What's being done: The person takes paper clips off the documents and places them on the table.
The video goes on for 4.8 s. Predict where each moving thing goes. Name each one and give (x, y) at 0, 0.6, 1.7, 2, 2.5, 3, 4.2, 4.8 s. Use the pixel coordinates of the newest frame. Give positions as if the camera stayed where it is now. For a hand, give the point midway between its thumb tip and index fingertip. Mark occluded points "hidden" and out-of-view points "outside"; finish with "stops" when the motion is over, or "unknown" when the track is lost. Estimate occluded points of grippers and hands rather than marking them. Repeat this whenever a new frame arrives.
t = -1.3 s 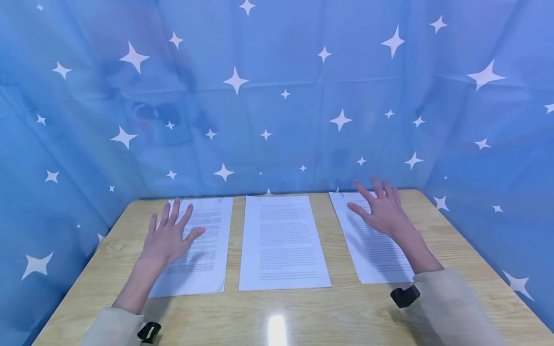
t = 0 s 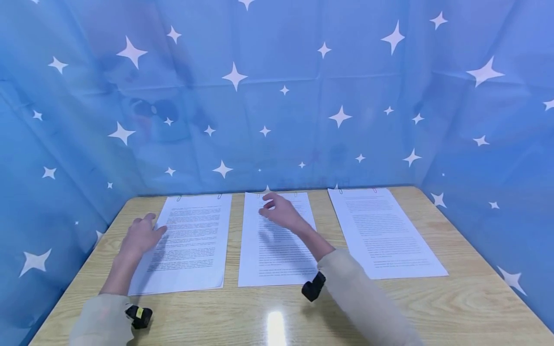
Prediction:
printed paper document: (187, 242) (188, 242) (188, 242) (192, 242) (212, 241) (247, 239) (293, 244) (295, 249)
green paper clip: (178, 199) (177, 200) (172, 194) (173, 186) (191, 177) (214, 174) (256, 179) (256, 187)
green paper clip: (219, 196) (218, 196) (214, 186) (221, 184) (242, 177) (269, 169) (318, 175) (318, 179)
right hand: (267, 205) (235, 226) (235, 223) (240, 216) (258, 217) (288, 212) (335, 221) (338, 225)

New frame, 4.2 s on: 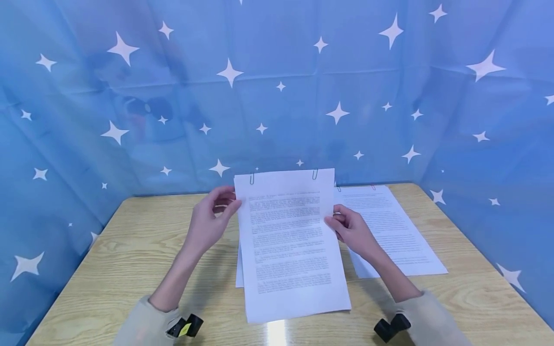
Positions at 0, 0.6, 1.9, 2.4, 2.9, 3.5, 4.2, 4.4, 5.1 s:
green paper clip: (252, 179) (252, 187) (225, 206) (226, 240) (228, 258) (230, 268) stops
left hand: (246, 196) (257, 185) (230, 201) (229, 234) (232, 254) (234, 263) (236, 231) (243, 224) (288, 198)

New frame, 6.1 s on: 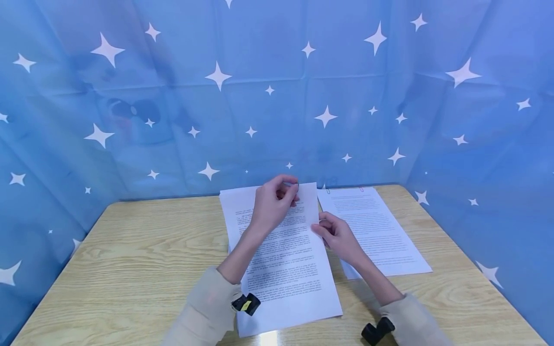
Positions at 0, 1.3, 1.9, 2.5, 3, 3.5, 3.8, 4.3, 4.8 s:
printed paper document: (279, 256) (282, 250) (282, 249) (282, 249) (281, 250) (282, 249) (282, 249) (282, 248) (283, 241)
green paper clip: (297, 187) (267, 200) (228, 222) (210, 246) (211, 265) (212, 274) stops
left hand: (306, 185) (273, 199) (232, 220) (214, 242) (215, 264) (216, 270) (217, 262) (235, 239) (247, 240)

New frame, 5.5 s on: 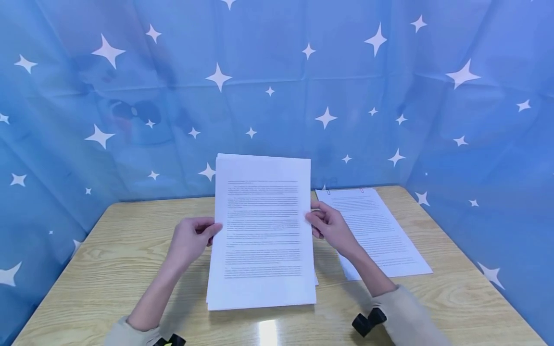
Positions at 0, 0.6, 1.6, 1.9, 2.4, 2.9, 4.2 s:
printed paper document: (262, 231) (230, 224) (181, 229) (172, 236) (166, 248) stops
left hand: (228, 226) (195, 221) (146, 223) (139, 229) (133, 238) (131, 240) (199, 228)
right hand: (312, 213) (281, 221) (230, 225) (220, 230) (212, 239) (217, 238) (268, 220)

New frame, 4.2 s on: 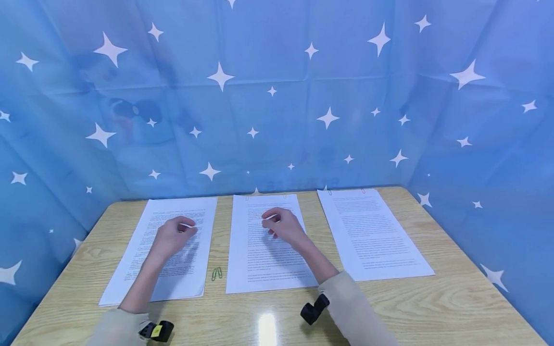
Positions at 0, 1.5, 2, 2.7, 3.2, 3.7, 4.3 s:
printed paper document: (269, 242) (272, 243) (274, 243) (277, 236) (279, 234) (278, 236) (285, 234)
yellow paper clip: (248, 199) (250, 200) (252, 202) (245, 187) (248, 175) (250, 173) (255, 170)
left hand: (200, 228) (240, 237) (243, 238) (247, 236) (247, 231) (244, 233) (247, 210)
right hand: (270, 221) (312, 227) (313, 222) (312, 214) (319, 213) (325, 224) (329, 222)

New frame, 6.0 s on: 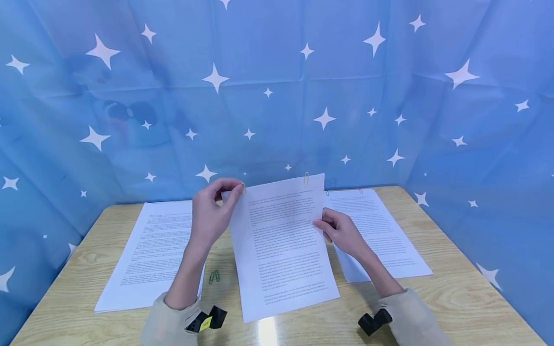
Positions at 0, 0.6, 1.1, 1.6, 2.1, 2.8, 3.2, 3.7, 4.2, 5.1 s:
yellow paper clip: (243, 187) (220, 185) (212, 215) (208, 252) (212, 270) (215, 276) (215, 276) (215, 276) hidden hidden
left hand: (248, 187) (225, 185) (218, 213) (215, 245) (216, 265) (220, 268) (227, 245) (244, 221) (268, 198) (305, 180)

